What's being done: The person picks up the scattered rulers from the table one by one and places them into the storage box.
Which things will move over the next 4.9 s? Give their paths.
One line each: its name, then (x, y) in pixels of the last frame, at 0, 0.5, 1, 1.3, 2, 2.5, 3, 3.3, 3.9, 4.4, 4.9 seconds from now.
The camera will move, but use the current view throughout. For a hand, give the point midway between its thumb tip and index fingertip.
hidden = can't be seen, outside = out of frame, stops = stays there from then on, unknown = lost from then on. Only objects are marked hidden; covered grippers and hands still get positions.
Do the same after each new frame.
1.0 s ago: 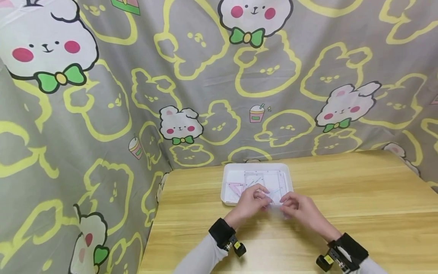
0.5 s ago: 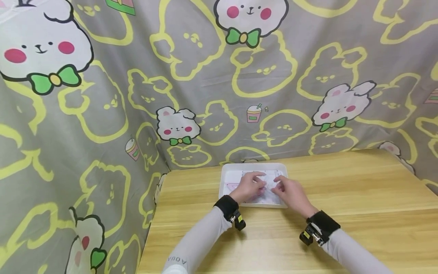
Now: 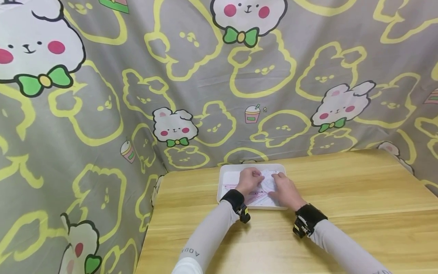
clear straight ruler: hidden hidden hidden hidden hidden hidden hidden hidden (269, 240) (253, 203) (249, 185)
left hand: (268, 178) (267, 177) (267, 179) (265, 179) (276, 265) outside outside outside (265, 253) (244, 204) (241, 187)
right hand: (276, 185) (274, 189) (275, 190) (280, 182) (299, 255) outside outside outside (283, 228) (273, 201) (267, 186)

